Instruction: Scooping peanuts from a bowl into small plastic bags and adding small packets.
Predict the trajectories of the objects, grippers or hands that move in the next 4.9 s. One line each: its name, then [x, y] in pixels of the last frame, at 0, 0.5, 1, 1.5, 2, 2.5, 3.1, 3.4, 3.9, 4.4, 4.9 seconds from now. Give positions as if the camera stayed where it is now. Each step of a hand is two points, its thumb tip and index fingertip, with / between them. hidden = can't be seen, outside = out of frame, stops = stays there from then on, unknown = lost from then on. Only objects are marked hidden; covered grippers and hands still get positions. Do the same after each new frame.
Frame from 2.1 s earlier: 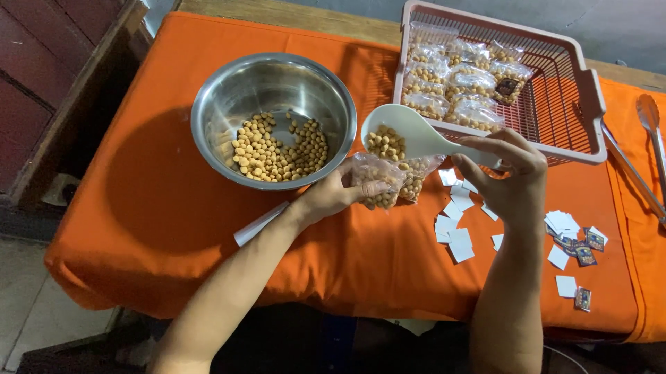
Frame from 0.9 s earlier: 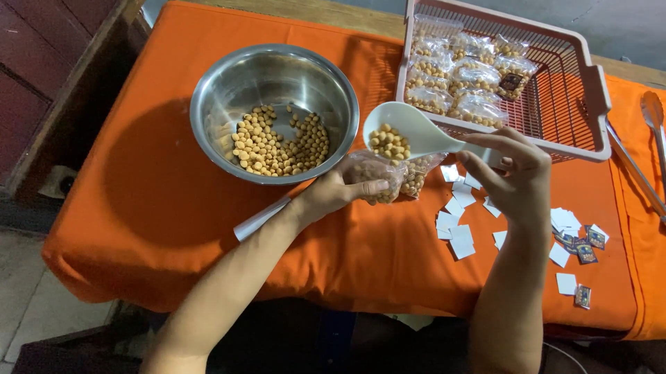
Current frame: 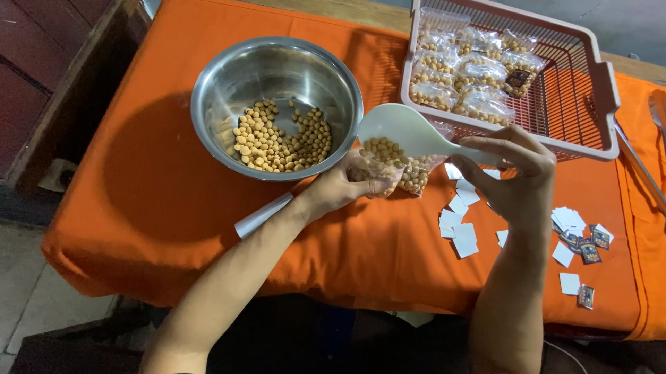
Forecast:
white plastic scoop: [414, 134] [416, 143] [381, 109] [291, 111] stops
clear plastic bag of peanuts: [377, 176] [378, 180] [379, 179] [373, 171] [380, 183] [382, 183] [381, 185] [385, 184] [381, 176] [385, 188] [389, 190]
left hand: [391, 183]/[400, 172] [389, 183]/[393, 172] [394, 184]/[396, 178] [402, 201]/[400, 160] [401, 206]/[401, 177] [397, 204]/[399, 161] [394, 205]/[396, 166] [395, 208]/[397, 169] [394, 200]/[389, 158] [398, 210]/[398, 166] [395, 224]/[387, 172]
right hand: [450, 159]/[462, 141] [457, 162]/[462, 147] [427, 135]/[433, 117] [406, 157]/[407, 134] [379, 162]/[385, 152] [401, 159]/[404, 155] [392, 185]/[389, 157] [402, 179]/[401, 163] [381, 254]/[395, 236] [395, 188]/[396, 176] [400, 187]/[408, 185]

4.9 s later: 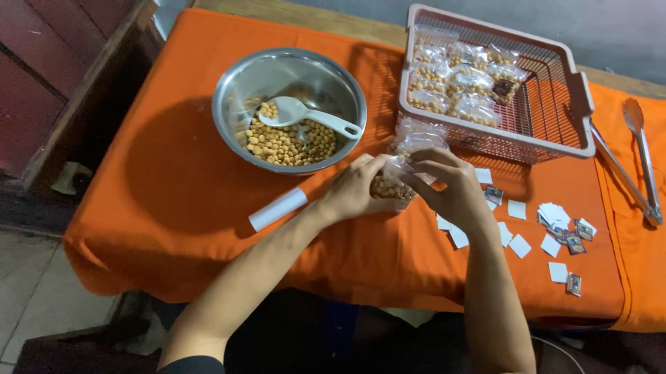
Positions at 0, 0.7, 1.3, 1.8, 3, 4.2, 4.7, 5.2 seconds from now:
white plastic scoop: [302, 112] [302, 112] [302, 112] [302, 112] [302, 112] [318, 129] [389, 123] [423, 144]
clear plastic bag of peanuts: [392, 182] [392, 182] [400, 186] [407, 194] [393, 198] [378, 189] [373, 181] [373, 187]
left hand: [398, 214]/[390, 168] [399, 194]/[386, 157] [399, 216]/[396, 157] [407, 221]/[403, 176] [416, 219]/[409, 176] [392, 209]/[382, 171] [386, 202]/[380, 163] [391, 208]/[383, 171]
right hand: [403, 177]/[410, 175] [384, 160]/[386, 152] [427, 184]/[421, 168] [429, 147]/[439, 142] [412, 191]/[416, 186] [351, 132]/[341, 116] [436, 131]/[427, 111] [466, 156]/[460, 134]

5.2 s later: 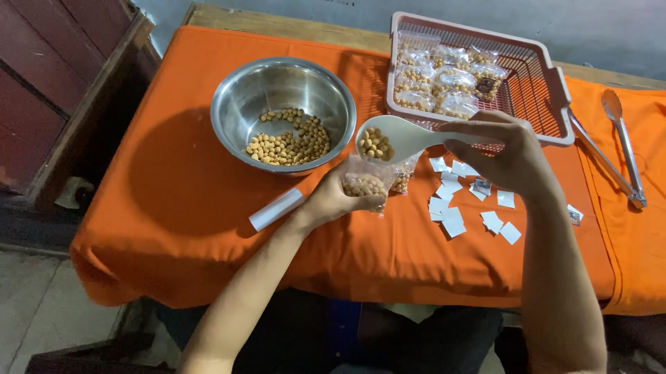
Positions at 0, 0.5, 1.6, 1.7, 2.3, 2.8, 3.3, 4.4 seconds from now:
white plastic scoop: [409, 138] [404, 150] [353, 125] [332, 126] [290, 121] stops
clear plastic bag of peanuts: [365, 182] [365, 184] [366, 183] [365, 184] [371, 193] [370, 197] [370, 208] [377, 206]
left hand: [382, 199]/[374, 167] [379, 196]/[366, 169] [384, 202]/[376, 167] [384, 203]/[375, 169] [395, 219]/[392, 176] [392, 210]/[389, 184] [387, 225]/[372, 165] [389, 217]/[375, 199]
right hand: [449, 147]/[442, 127] [440, 158]/[434, 141] [388, 132]/[383, 117] [367, 132]/[360, 118] [390, 178]/[389, 167] [385, 188]/[391, 154] [366, 229]/[378, 188] [387, 217]/[403, 195]

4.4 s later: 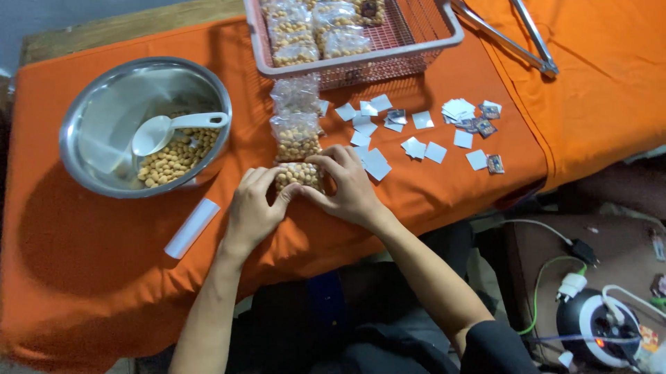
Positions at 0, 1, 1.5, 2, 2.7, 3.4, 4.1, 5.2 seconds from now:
small square printed packet: [396, 116] [396, 116] [396, 116] [396, 116] [395, 112] [390, 115] [389, 117] [383, 121]
left hand: [302, 188]/[286, 174] [299, 181]/[280, 159] [297, 180]/[280, 160] [299, 182]/[280, 160] [293, 182]/[274, 161] stops
right hand: [301, 188]/[307, 160] [498, 165]/[489, 151] [495, 163]/[484, 151] [492, 162]/[484, 155] [393, 127]/[396, 104] [389, 125]/[391, 109] [392, 121]/[392, 110] [395, 151]/[392, 147]

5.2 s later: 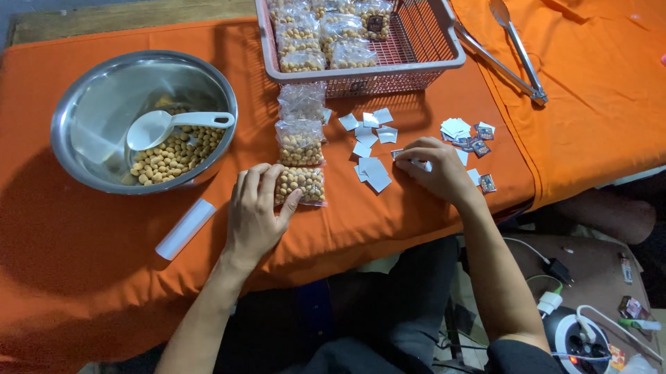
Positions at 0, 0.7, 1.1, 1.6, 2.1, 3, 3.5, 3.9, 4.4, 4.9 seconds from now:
right hand: [400, 164]/[397, 160] [399, 157]/[401, 155] [401, 155]/[404, 154] [449, 133]/[451, 123] [447, 130]/[444, 110] [434, 135]/[446, 126] [431, 126]/[438, 116] [444, 148]/[436, 134] [432, 144]/[430, 129] [431, 143]/[430, 127]

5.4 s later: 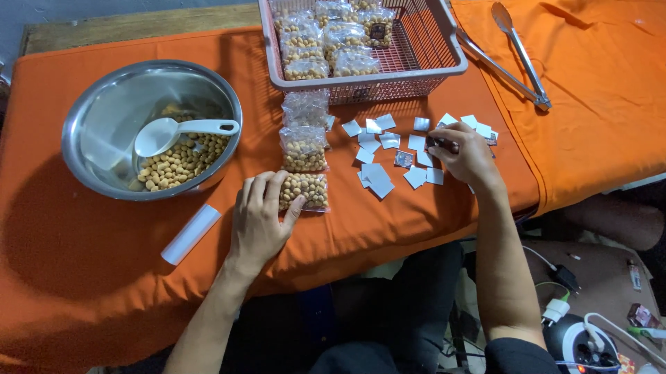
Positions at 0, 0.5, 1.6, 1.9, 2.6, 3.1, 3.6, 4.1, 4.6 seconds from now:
small square printed packet: [444, 144] [444, 145] [439, 143] [440, 144] [441, 146] [447, 148] [454, 140] [419, 151] [358, 195]
left hand: [303, 199]/[286, 173] [303, 198]/[286, 174] [303, 199]/[286, 174] [303, 198]/[286, 174] [303, 199]/[286, 174] [303, 199]/[286, 174] [303, 199]/[286, 174] [303, 201]/[285, 176] [318, 222]/[298, 186]
right hand: [433, 150]/[430, 136] [433, 149]/[431, 134] [433, 149]/[432, 133] [432, 150]/[432, 134] [432, 149]/[433, 136] [438, 158]/[440, 149] [448, 147]/[456, 142] [445, 173]/[429, 150] [357, 202]/[370, 179]

